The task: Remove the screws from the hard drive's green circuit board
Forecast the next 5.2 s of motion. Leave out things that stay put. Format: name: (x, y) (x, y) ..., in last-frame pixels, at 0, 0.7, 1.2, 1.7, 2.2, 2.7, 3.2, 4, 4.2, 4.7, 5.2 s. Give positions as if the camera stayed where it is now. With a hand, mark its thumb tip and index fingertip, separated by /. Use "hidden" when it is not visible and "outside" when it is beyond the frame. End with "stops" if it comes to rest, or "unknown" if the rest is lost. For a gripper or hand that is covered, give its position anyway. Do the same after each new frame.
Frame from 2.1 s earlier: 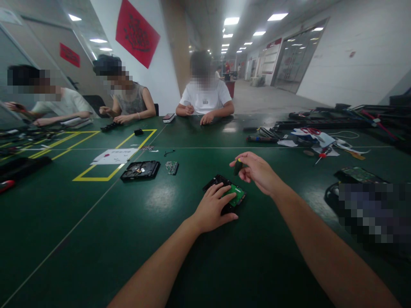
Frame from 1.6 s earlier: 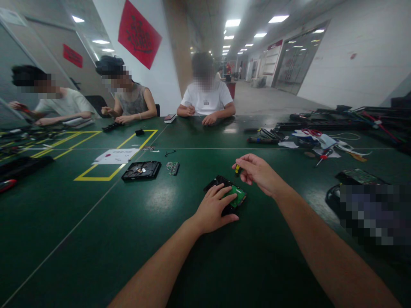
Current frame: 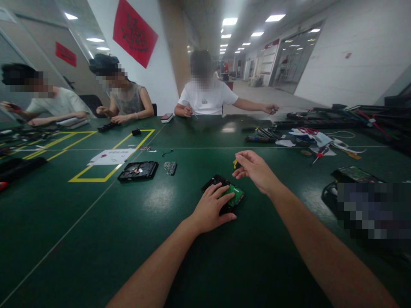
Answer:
right hand: (237, 156)/(236, 156) (232, 161)/(234, 163) (237, 155)/(232, 162) (234, 160)/(233, 161) (235, 161)/(231, 165) (232, 159)/(235, 163) (235, 156)/(237, 161) (234, 156)/(236, 162) (233, 157)/(234, 162) (237, 153)/(233, 159) (232, 157)/(230, 162)

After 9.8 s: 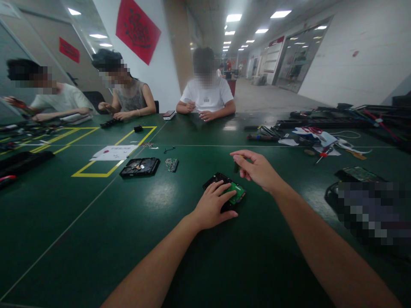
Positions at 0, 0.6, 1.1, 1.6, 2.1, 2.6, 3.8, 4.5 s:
right hand: (234, 157)/(232, 157) (234, 156)/(235, 160) (238, 154)/(234, 155) (235, 155)/(232, 157) (238, 153)/(236, 156) (237, 153)/(234, 156) (240, 152)/(241, 154) (240, 151)/(240, 155)

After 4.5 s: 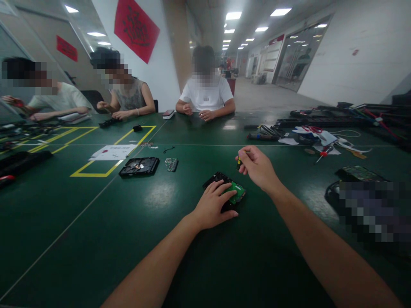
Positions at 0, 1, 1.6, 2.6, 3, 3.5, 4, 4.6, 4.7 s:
right hand: (240, 150)/(240, 154) (234, 157)/(233, 158) (232, 160)/(231, 160) (231, 162)/(230, 162) (232, 161)/(230, 162) (232, 161)/(231, 162) (235, 158)/(234, 160) (234, 158)/(238, 159) (234, 160)/(235, 158)

